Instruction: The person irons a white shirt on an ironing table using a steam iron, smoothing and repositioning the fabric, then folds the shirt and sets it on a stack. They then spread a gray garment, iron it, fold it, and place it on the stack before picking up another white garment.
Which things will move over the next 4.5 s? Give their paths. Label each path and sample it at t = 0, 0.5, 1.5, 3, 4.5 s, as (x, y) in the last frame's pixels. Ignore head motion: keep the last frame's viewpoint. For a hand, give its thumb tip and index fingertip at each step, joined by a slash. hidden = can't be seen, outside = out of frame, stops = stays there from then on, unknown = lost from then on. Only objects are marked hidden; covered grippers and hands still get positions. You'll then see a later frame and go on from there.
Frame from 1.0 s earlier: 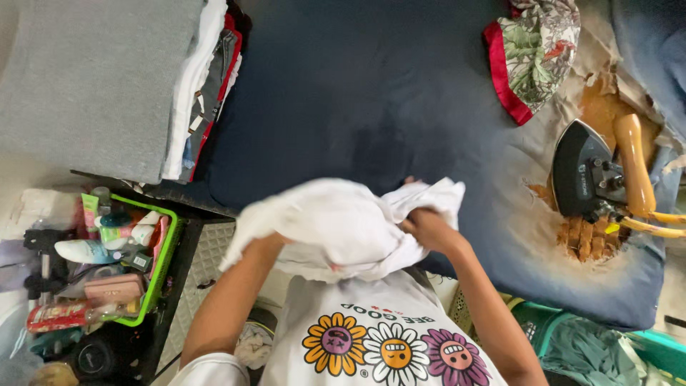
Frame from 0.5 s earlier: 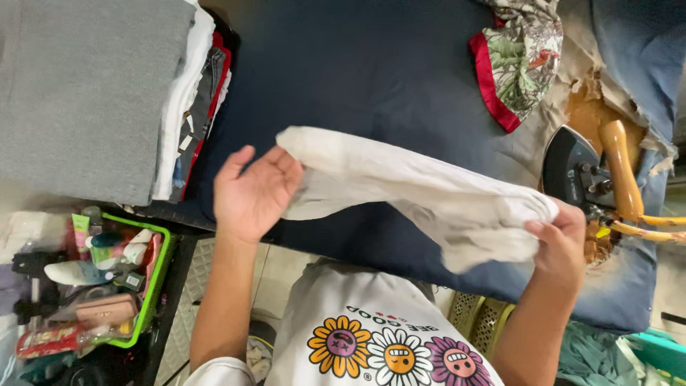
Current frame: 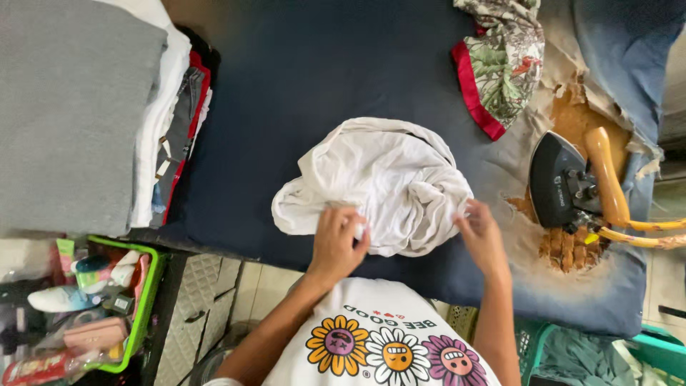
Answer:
white tank top: (375, 188) (412, 178) (410, 181) (472, 6) (377, 162)
left hand: (365, 231)/(362, 221) (309, 165)/(309, 159) (380, 246)/(378, 223) outside (272, 191)/(278, 192)
right hand: (455, 217)/(465, 201) (534, 209)/(533, 225) (556, 187)/(532, 191) outside (435, 244)/(465, 242)

